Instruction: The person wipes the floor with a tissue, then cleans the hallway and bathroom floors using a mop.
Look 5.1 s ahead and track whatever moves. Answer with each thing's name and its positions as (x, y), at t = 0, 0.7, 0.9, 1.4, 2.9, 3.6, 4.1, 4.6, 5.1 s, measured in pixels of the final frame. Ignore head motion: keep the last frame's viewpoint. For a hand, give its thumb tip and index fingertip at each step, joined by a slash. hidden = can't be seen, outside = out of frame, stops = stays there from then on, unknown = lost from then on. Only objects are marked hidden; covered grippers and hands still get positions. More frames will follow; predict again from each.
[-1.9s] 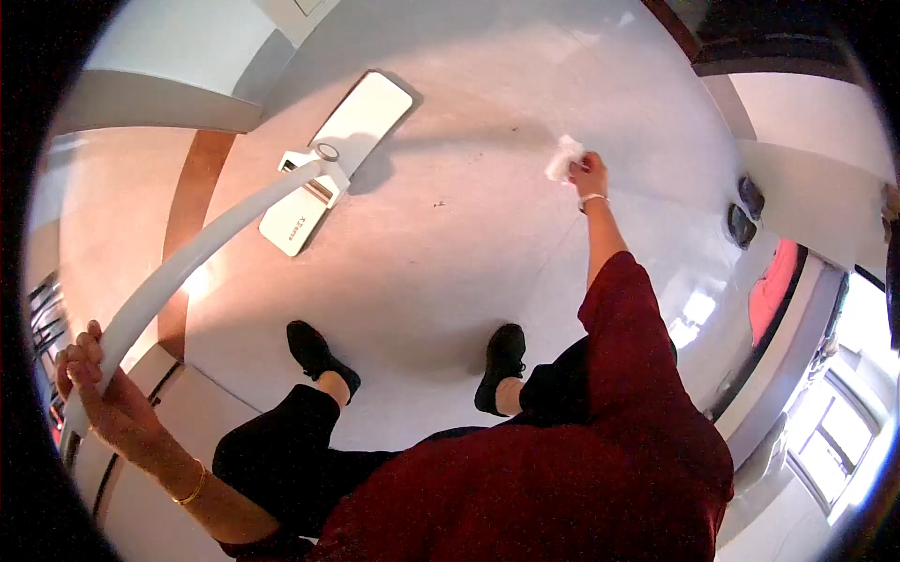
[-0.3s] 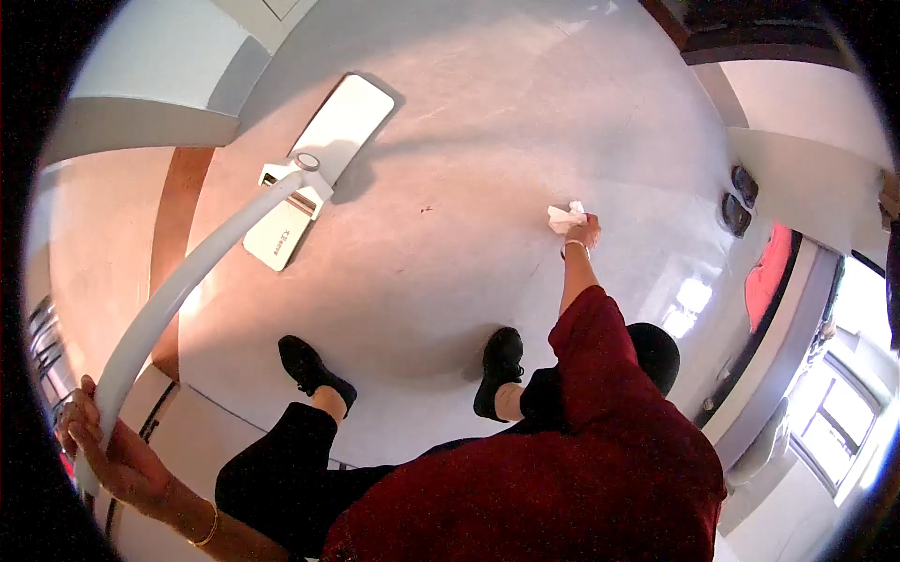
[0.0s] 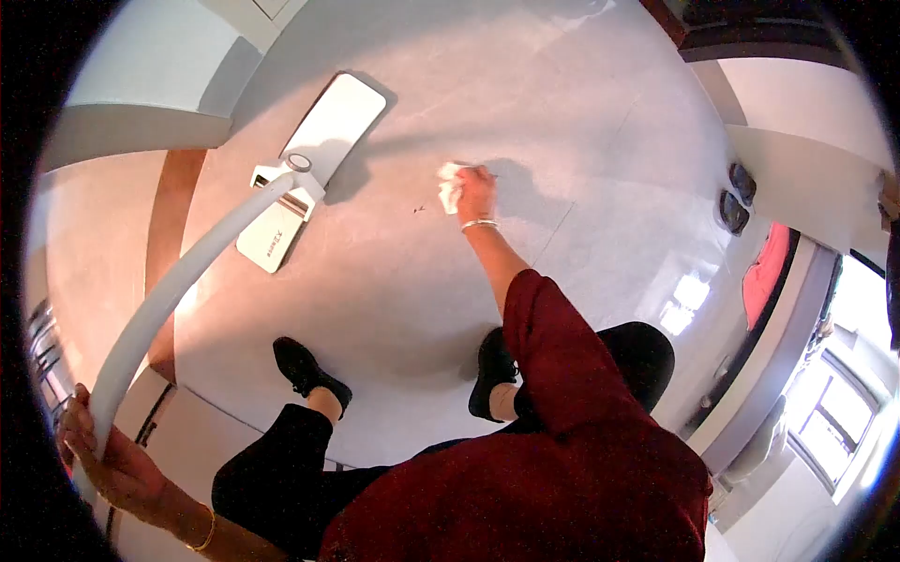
white flat mop: (285, 181) (287, 179) (288, 179) (285, 181) (287, 179) (244, 197) (140, 304) (104, 323) (122, 333)
crumpled white tissue: (450, 185) (517, 160) (501, 139) (500, 155) (460, 162) (427, 146) (368, 207) (355, 239) (345, 269)
right hand: (472, 177)/(471, 174) (523, 155)/(526, 146) (483, 156)/(484, 138) (503, 158)/(509, 151) (477, 163)/(481, 161) (438, 141)/(441, 139) (380, 202)/(376, 199) (280, 234)/(280, 229) (352, 260)/(353, 259)

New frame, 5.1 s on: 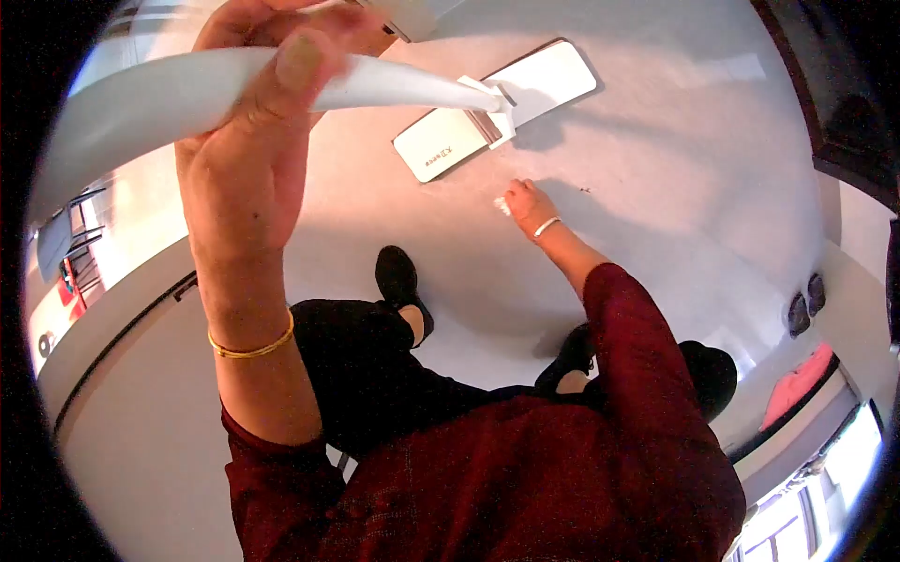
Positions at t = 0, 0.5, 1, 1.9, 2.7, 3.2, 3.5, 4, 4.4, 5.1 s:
white flat mop: (482, 101) (611, 158) (568, 173) (500, 166) (532, 187) (400, 124) (392, 120) (387, 129) (414, 138) (401, 129)
crumpled white tissue: (502, 205) (629, 191) (550, 164) hidden (696, 210) (640, 119) (549, 100) (498, 122) (524, 144) (563, 110)
right hand: (513, 201)/(514, 200) (634, 198)/(636, 196) (562, 173)/(560, 138) (497, 143)/(498, 116) (687, 212)/(688, 212) (634, 124)/(636, 123) (554, 106)/(556, 99) (499, 127)/(494, 115) (525, 144)/(532, 139) (567, 106)/(571, 91)

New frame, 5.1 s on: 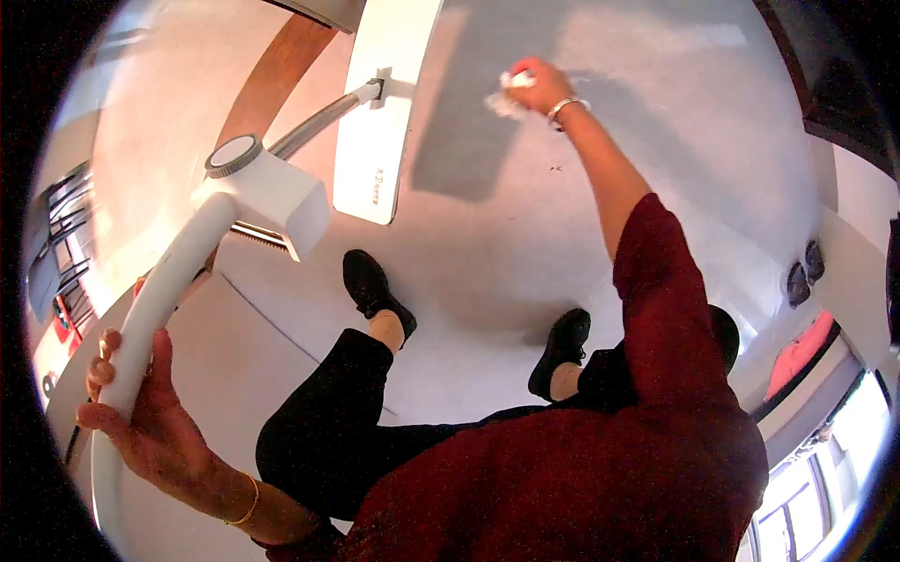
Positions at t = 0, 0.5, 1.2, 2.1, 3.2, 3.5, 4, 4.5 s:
white flat mop: (238, 197) (234, 196) (225, 232) (263, 199) (255, 196) (250, 208) (244, 205) (234, 200)
crumpled white tissue: (508, 96) (443, 127) (540, 132) (629, 115) (511, 51) (501, 93) (506, 99) (511, 105)
left hand: (86, 419)/(107, 366) (86, 410)/(108, 359) (130, 395)/(119, 352) (107, 402)/(137, 363) (100, 398)/(124, 356) (121, 404)/(137, 355) unknown
right hand: (511, 91)/(515, 71) (442, 128)/(447, 122) (555, 138)/(561, 137) (635, 116)/(641, 112) (509, 52)/(515, 52) (507, 109)/(504, 103) unknown

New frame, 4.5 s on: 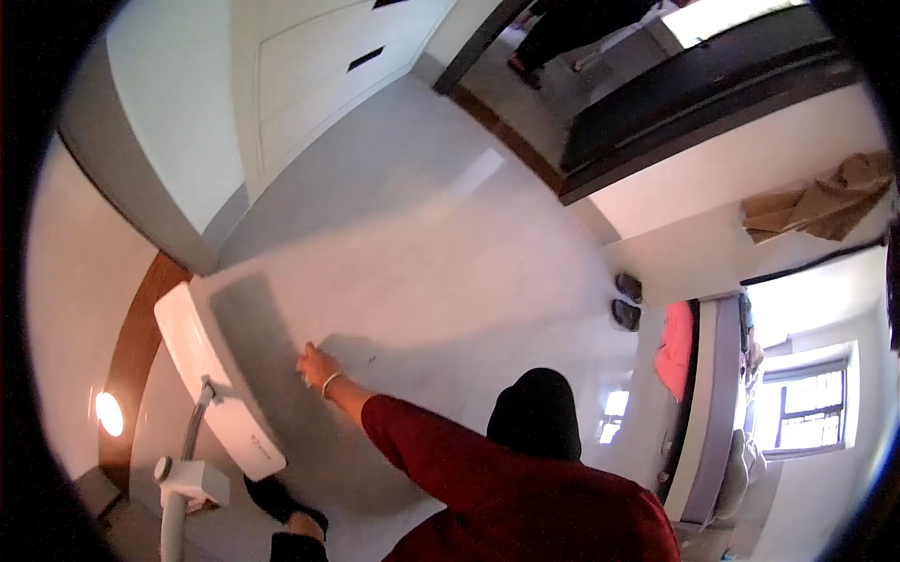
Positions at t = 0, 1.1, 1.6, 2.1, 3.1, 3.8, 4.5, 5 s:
white flat mop: (180, 486) (181, 484) (179, 484) (180, 485) (181, 485) (185, 481) (190, 476) (177, 467)
crumpled white tissue: (301, 364) (425, 315) (365, 347) (354, 376) (345, 442) hidden hidden (354, 340)
right hand: (304, 358)/(307, 357) (421, 311)/(427, 307) (366, 348)/(368, 345) (362, 378)/(358, 373) (352, 444)/(350, 440) unknown

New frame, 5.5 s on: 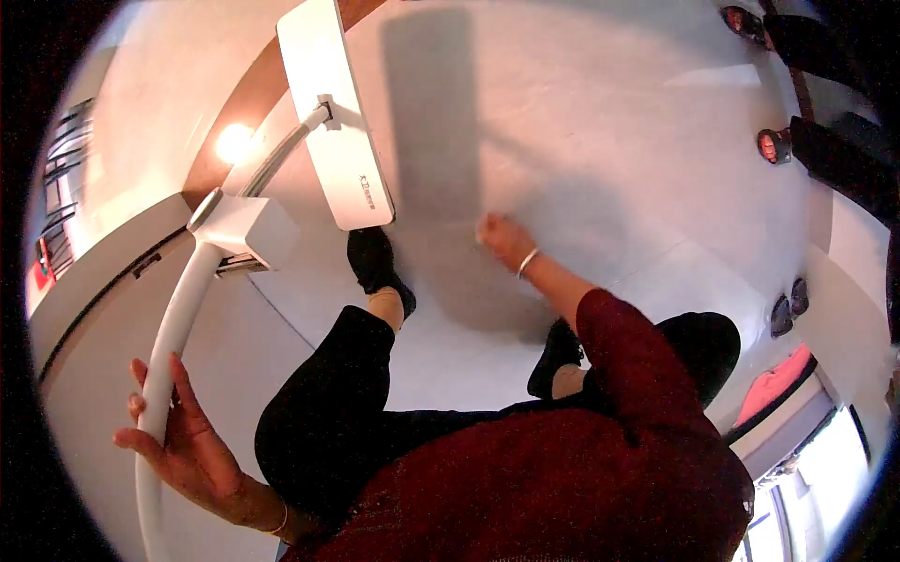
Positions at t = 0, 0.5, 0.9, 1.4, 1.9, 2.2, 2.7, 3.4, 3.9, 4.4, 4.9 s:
white flat mop: (221, 236) (225, 222) (214, 229) (211, 224) (203, 230) (206, 238) (204, 237) (203, 235) (199, 234) (193, 236) (202, 230)
crumpled white tissue: (482, 232) (486, 273) (514, 119) (421, 172) (459, 191) (476, 125) (480, 39) (530, 86) (587, 82) (609, 88) (601, 89)
left hand: (123, 440)/(140, 405) (121, 431)/(140, 393) (119, 433)/(137, 398) (115, 429)/(133, 391) (112, 430)/(128, 396) (121, 428)/(136, 400) (116, 420)/(132, 389) (109, 419)/(124, 390) (105, 400)/(119, 373) (99, 423)/(108, 396) (101, 411)/(108, 393)
right hand: (491, 227)/(491, 222) (490, 266)/(495, 264) (514, 118)/(519, 118) (427, 169)/(434, 165) (472, 184)/(474, 181) (483, 126)/(488, 124) (489, 34)/(496, 37) (534, 98)/(536, 93) (595, 76)/(592, 78) (609, 87)/(617, 88) (607, 91)/(609, 82)

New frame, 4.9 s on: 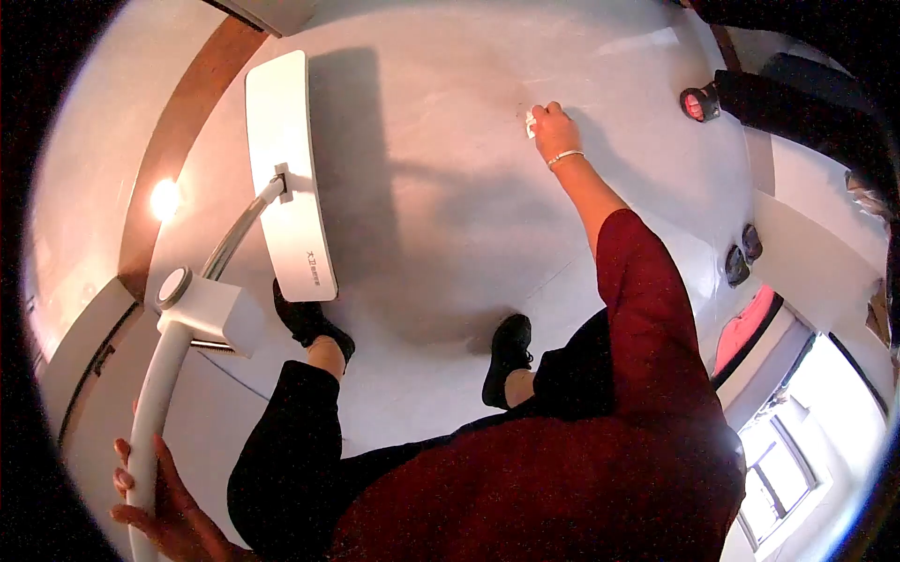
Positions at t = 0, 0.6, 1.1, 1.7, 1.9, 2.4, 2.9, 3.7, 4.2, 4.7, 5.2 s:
white flat mop: (190, 315) (189, 309) (191, 308) (191, 304) (190, 305) (187, 307) (193, 320) (203, 377) (219, 347) (220, 356) hidden
crumpled white tissue: (530, 124) (603, 129) (457, 133) (547, 154) (495, 151) (463, 149) (442, 302) (479, 150) (541, 162) (466, 203) (481, 130)
left hand: (119, 516)/(122, 496) (115, 505)/(120, 488) (112, 509)/(117, 483) (107, 507)/(120, 475) (108, 508)/(118, 471) (117, 512)/(117, 471) (131, 533)/(131, 496) unknown
right hand: (537, 124)/(537, 115) (601, 128)/(606, 127) (465, 128)/(461, 126) (550, 156)/(551, 146) (500, 153)/(500, 140) (468, 150)/(470, 145) (448, 312)/(443, 305) (480, 150)/(484, 140) (541, 161)/(546, 154) (465, 205)/(465, 196) (482, 134)/(480, 120)

